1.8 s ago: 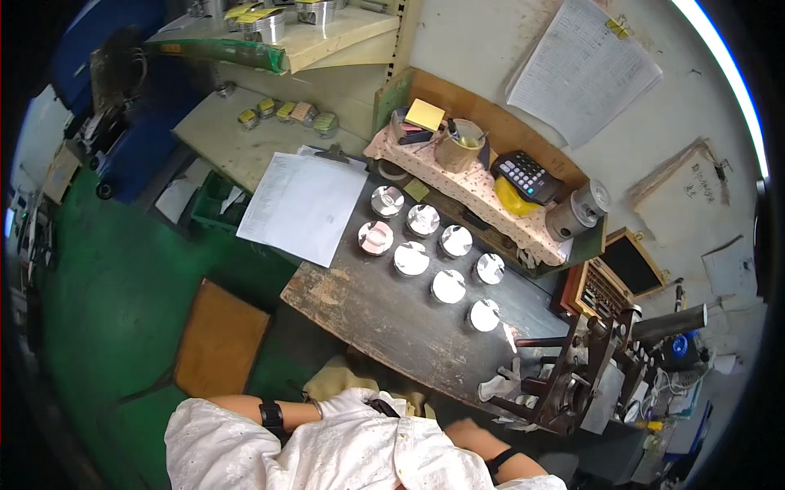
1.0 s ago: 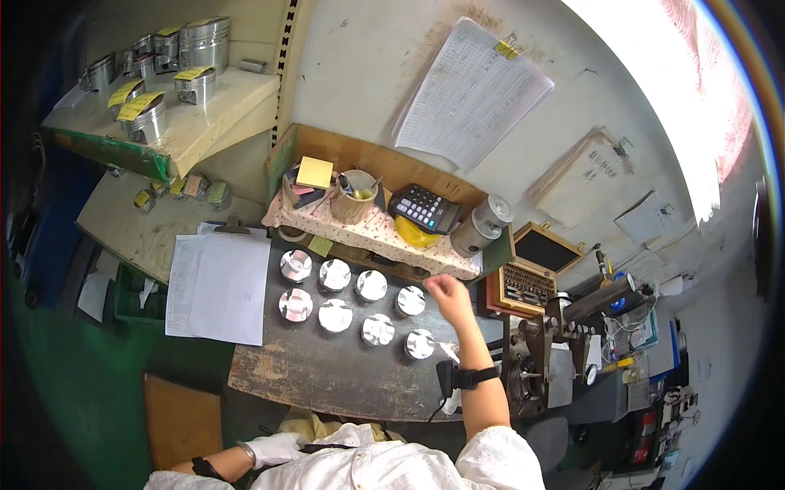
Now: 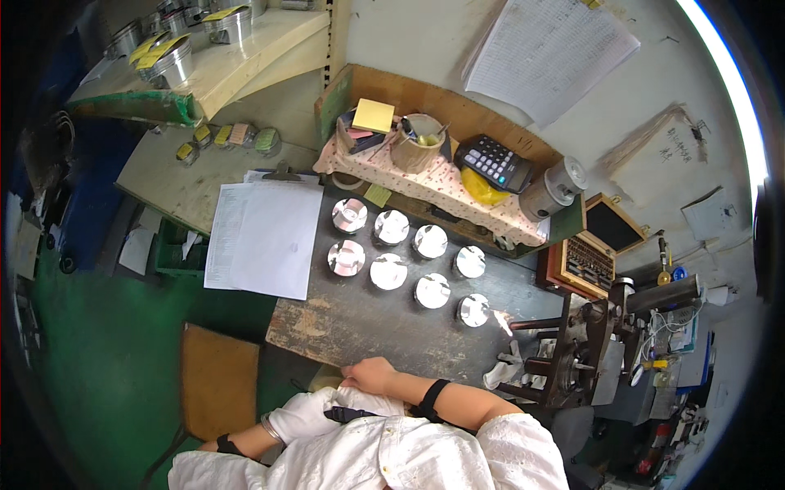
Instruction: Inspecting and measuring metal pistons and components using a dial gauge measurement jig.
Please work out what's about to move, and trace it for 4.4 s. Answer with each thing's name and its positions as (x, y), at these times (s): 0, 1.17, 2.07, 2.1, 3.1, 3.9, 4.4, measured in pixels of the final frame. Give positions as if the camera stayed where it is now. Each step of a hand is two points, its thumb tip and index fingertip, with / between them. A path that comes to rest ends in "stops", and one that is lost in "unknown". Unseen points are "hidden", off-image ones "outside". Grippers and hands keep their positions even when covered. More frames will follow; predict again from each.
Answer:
left hand: (349, 421)/(336, 402) (384, 428)/(392, 395) (404, 433)/(402, 400) (405, 434)/(404, 401) (412, 427)/(429, 408) (413, 440)/(426, 428) (407, 429)/(418, 413)
right hand: (343, 390)/(347, 381) (412, 379)/(419, 375) (405, 436)/(408, 416) (404, 436)/(409, 416) (427, 446)/(442, 442) (419, 444)/(418, 436) (426, 381)/(431, 377)

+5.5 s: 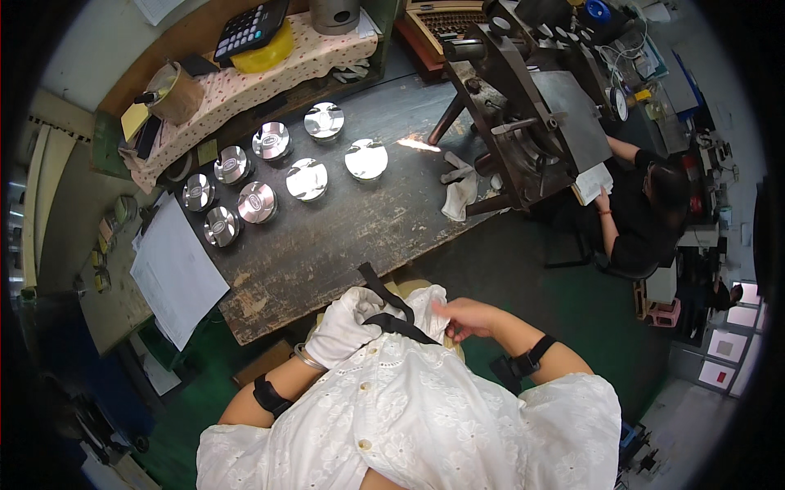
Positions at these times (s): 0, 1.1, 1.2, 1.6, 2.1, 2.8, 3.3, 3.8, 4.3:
left hand: (380, 329)/(377, 301) (406, 336)/(408, 312) (407, 337)/(410, 315) (384, 324)/(380, 301) (333, 367)/(318, 354) (349, 356)/(357, 362) (353, 337)/(362, 348) (334, 338)/(335, 355) (327, 332)/(335, 349)
right hand: (432, 308)/(434, 321) (452, 352)/(460, 340) (457, 350)/(465, 338) (460, 347)/(458, 334) (453, 335)/(448, 330) (433, 326)/(439, 322) (432, 317)/(433, 329) (399, 319)/(408, 316) (330, 163)/(345, 162)

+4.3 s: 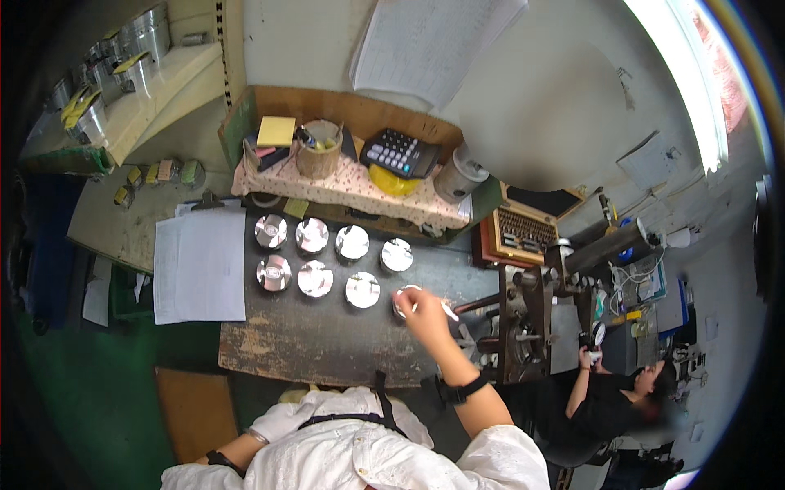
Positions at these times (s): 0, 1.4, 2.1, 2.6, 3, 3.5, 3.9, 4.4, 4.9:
large grey metal piston: (470, 164) (471, 335) (579, 413) (587, 402) (580, 355) (577, 344) stops
left hand: (313, 405)/(303, 420) (404, 351)/(404, 295) (514, 415)/(520, 379) (518, 411)/(516, 402) (492, 391)/(477, 397) (502, 384)/(481, 385) (515, 392)/(502, 387) (508, 391)/(509, 386) (519, 372)/(514, 368)
right hand: (397, 297)/(404, 301) (487, 331)/(466, 292) (578, 412)/(561, 374) (585, 406)/(586, 372) (567, 361)/(591, 344) (570, 347)/(598, 322) (573, 340)/(597, 318) (575, 335)/(596, 317) (581, 332)/(601, 316)

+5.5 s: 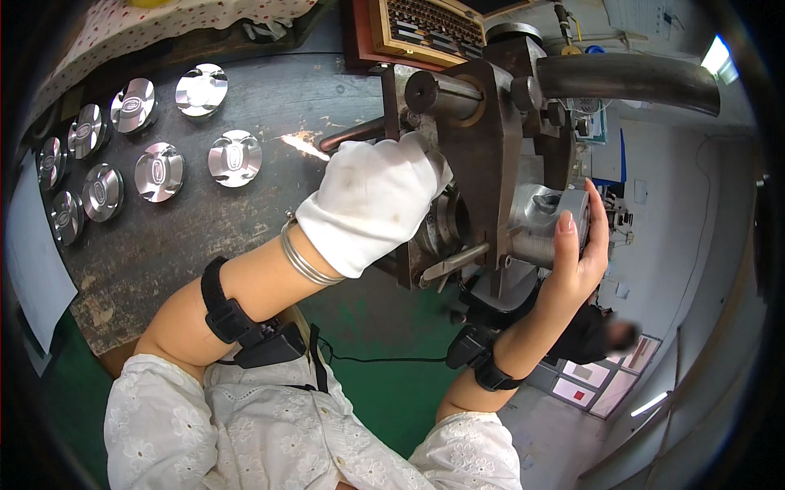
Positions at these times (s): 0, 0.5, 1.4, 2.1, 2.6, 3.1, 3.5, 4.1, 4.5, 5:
large grey metal piston: (547, 224) (547, 224) (547, 225) (550, 229) (552, 228) (549, 223) (544, 217) (563, 214) (558, 220) (534, 186)
left hand: (422, 189)/(412, 174) (426, 232)/(407, 235) (453, 319)/(484, 289) (456, 311)/(503, 276) (454, 311)/(500, 281) (452, 313)/(501, 282) (446, 313)/(501, 277) (501, 331)/(524, 310) (522, 266)/(585, 183) (519, 225)/(560, 134)

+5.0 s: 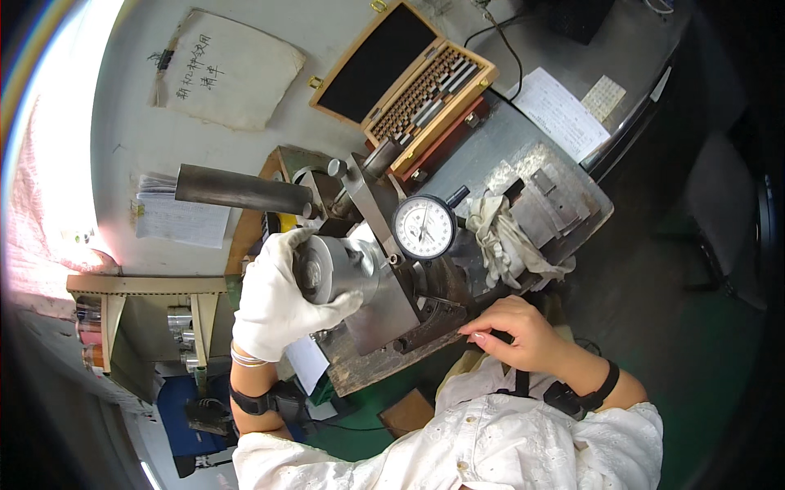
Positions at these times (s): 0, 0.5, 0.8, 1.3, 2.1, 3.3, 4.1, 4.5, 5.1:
left hand: (349, 300)/(310, 234) (341, 323)/(317, 230) (347, 314)/(310, 233) (342, 333)/(306, 230) (348, 315)/(293, 240) (342, 315)/(296, 240) (341, 298)/(290, 243) (335, 294)/(288, 244) (337, 292)/(292, 245)
right hand: (476, 340)/(467, 335) (469, 356)/(463, 349) (470, 355)/(465, 350) (471, 362)/(465, 357) (471, 368)/(464, 365) (475, 371)/(468, 367) (475, 366)/(469, 361) stops

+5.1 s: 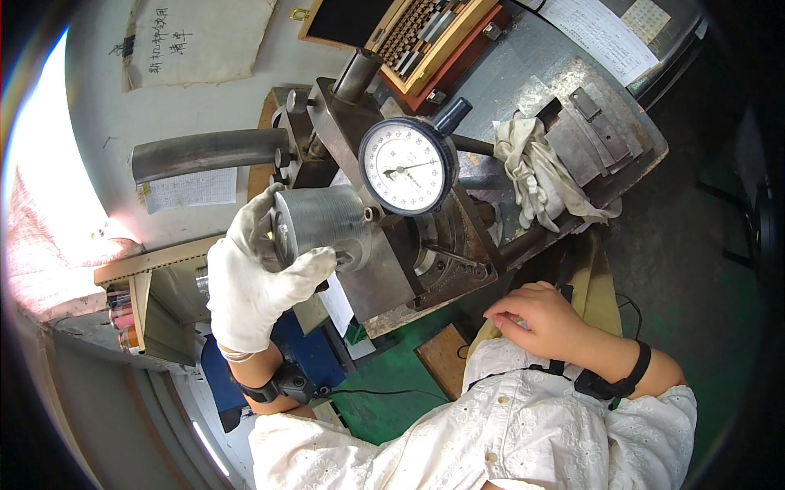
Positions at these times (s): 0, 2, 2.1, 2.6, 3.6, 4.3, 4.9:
left hand: (322, 249)/(275, 197) (325, 272)/(295, 168) (326, 271)/(295, 167) (335, 258)/(285, 177) (328, 238)/(276, 185) (330, 236)/(275, 185) (321, 248)/(275, 178)
right hand: (500, 323)/(494, 318) (503, 315)/(497, 311) (503, 315)/(497, 310) (501, 313)/(495, 309) (505, 324)/(499, 314) (501, 278)/(531, 280) (490, 283)/(527, 273)

